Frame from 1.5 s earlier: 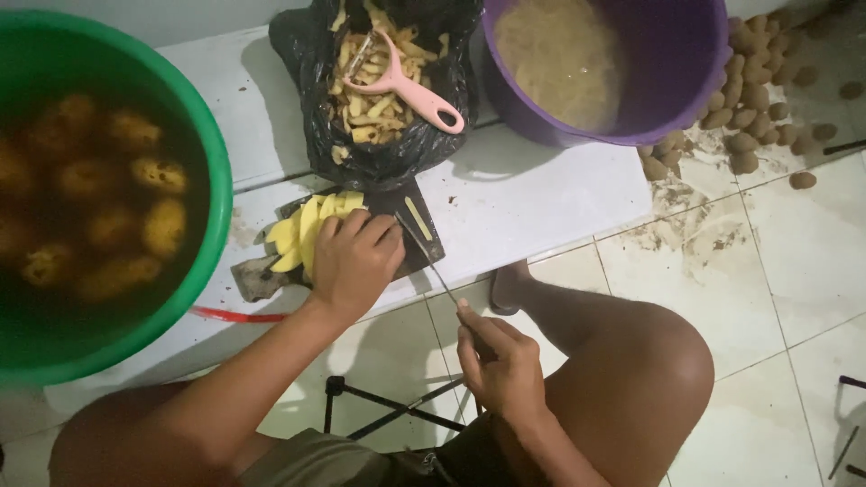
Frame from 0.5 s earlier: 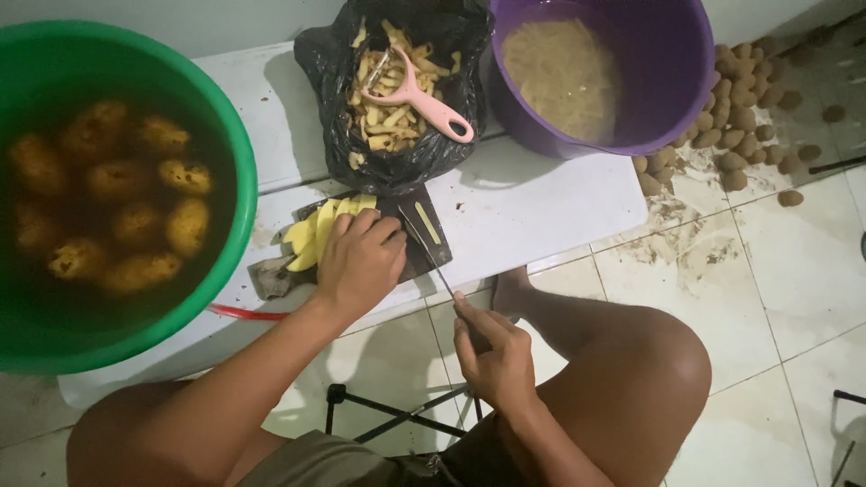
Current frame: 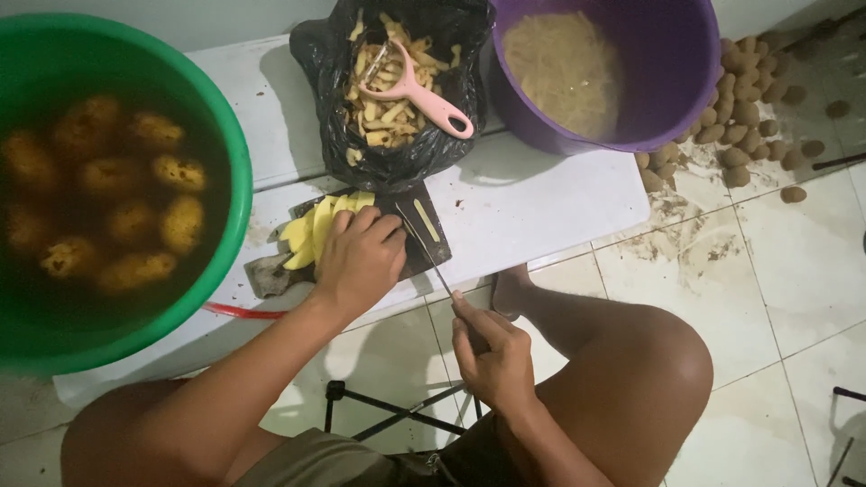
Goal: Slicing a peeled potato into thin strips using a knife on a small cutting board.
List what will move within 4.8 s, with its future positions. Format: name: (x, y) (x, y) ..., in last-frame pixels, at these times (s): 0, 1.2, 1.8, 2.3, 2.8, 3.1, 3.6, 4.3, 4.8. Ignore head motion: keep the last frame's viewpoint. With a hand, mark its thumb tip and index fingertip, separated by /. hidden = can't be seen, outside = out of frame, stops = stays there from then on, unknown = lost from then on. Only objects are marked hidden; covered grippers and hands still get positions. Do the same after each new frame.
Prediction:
kitchen knife: (437, 271) (438, 280) (441, 280) (445, 289) (478, 271) (465, 271) (454, 270) (440, 284) (435, 282)
left hand: (397, 240)/(399, 240) (384, 237)/(392, 227) (380, 278)/(402, 243) (375, 269)/(403, 230) (407, 292)/(406, 232) (411, 288)/(407, 227) (418, 304)/(406, 225) (415, 291)/(400, 220) (382, 270)/(396, 213)
right hand: (460, 323)/(455, 294) (468, 331)/(456, 307) (466, 329)/(454, 305) (469, 336)/(459, 312) (504, 312)/(497, 287) (488, 308)/(479, 286) (479, 314)/(465, 293) (463, 318)/(446, 298) (462, 319)/(446, 297)

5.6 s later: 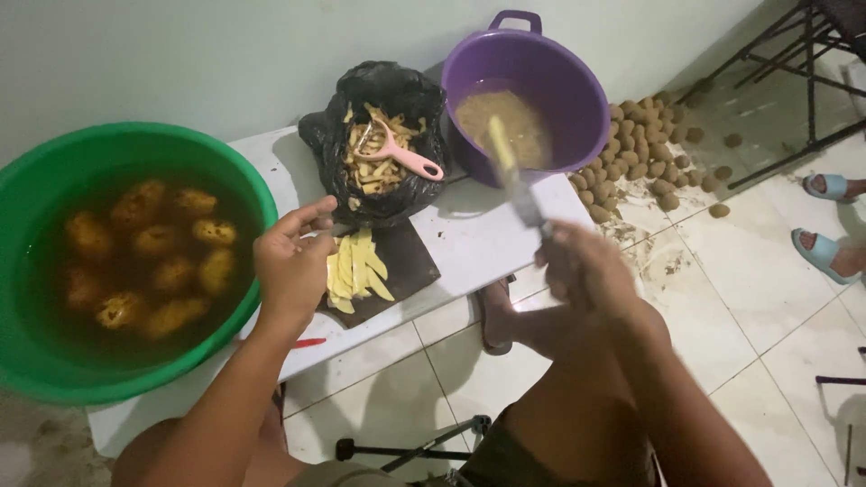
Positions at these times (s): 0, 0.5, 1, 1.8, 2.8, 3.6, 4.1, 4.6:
kitchen knife: (522, 200) (572, 130) (573, 137) (568, 79) (475, 183) (427, 251) (419, 260) (421, 250)
small bunch of thin potato strips: (501, 143) (541, 122) hidden hidden hidden hidden hidden hidden
left hand: (328, 247)/(329, 201) (328, 253)/(330, 212) (325, 248)/(344, 214) (343, 258)/(346, 242) (349, 275)/(359, 270) (343, 263)/(343, 255) (340, 258)/(338, 250) (344, 254)/(338, 238)
right hand: (556, 233)/(539, 220) (599, 152)/(586, 145) (600, 158)/(583, 147) (598, 112)/(585, 105) (509, 211)/(491, 198) (456, 275)/(447, 257) (447, 280)/(436, 266) (455, 274)/(444, 256)

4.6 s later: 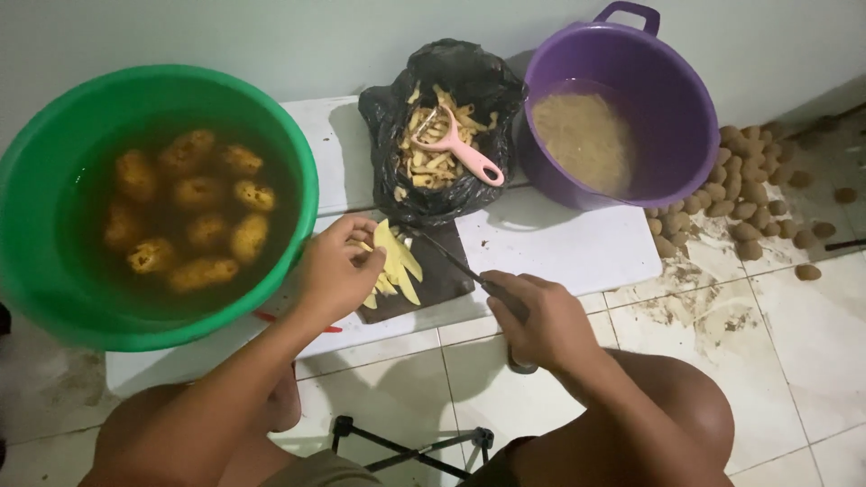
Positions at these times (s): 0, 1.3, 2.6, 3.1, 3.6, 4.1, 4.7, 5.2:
kitchen knife: (460, 265) (512, 265) (490, 301) (463, 296) (459, 293) stops
flat peeled potato slice: (386, 243) (446, 262) (443, 262) hidden hidden hidden hidden hidden
left hand: (377, 251)/(375, 231) (447, 276)/(442, 266) (438, 274)/(440, 273) stops
right hand: (492, 301)/(484, 277) (542, 307)/(529, 284) (511, 356)/(514, 328) (481, 351)/(479, 317) (472, 353)/(472, 316) (474, 354)/(473, 316) (473, 355)/(474, 313) (471, 348)/(471, 310)

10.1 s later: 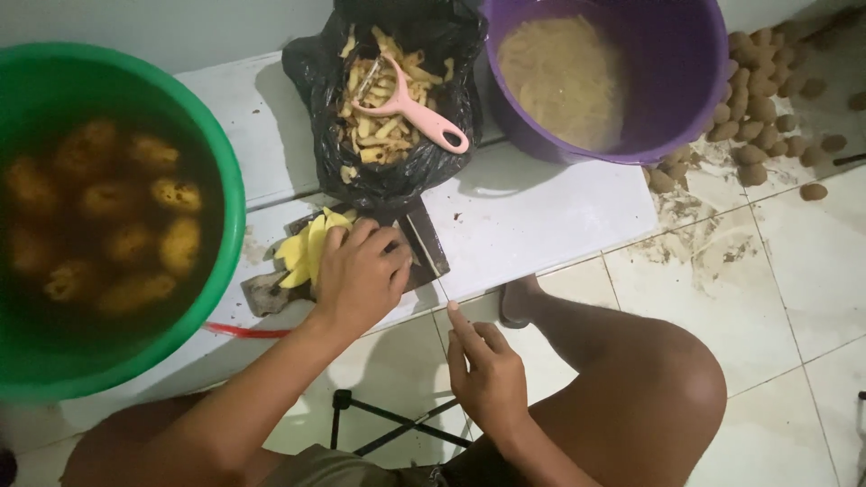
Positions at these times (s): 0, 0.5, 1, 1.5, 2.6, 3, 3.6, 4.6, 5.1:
left hand: (403, 255)/(405, 257) (400, 256)/(398, 261) (398, 256)/(397, 261) (398, 255)/(395, 264) (398, 256)/(402, 255) (397, 255)/(392, 263) (394, 252)/(389, 268) (397, 255)/(396, 261) (393, 253)/(385, 273)

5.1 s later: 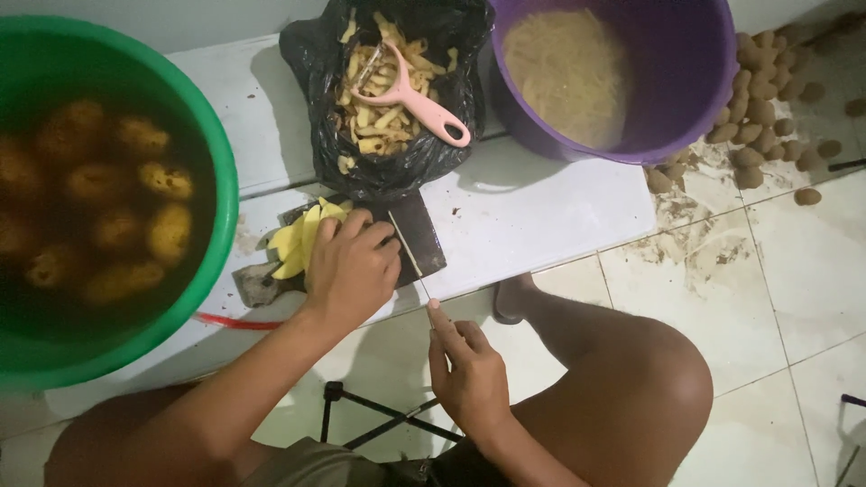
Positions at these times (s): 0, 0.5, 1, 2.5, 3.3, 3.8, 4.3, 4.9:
left hand: (389, 247)/(381, 266) (390, 245)/(383, 262) (396, 249)/(397, 247) (393, 243)/(390, 252) (385, 256)/(388, 255) (387, 257)/(386, 258) (382, 261)/(390, 253) (364, 255)/(376, 234)

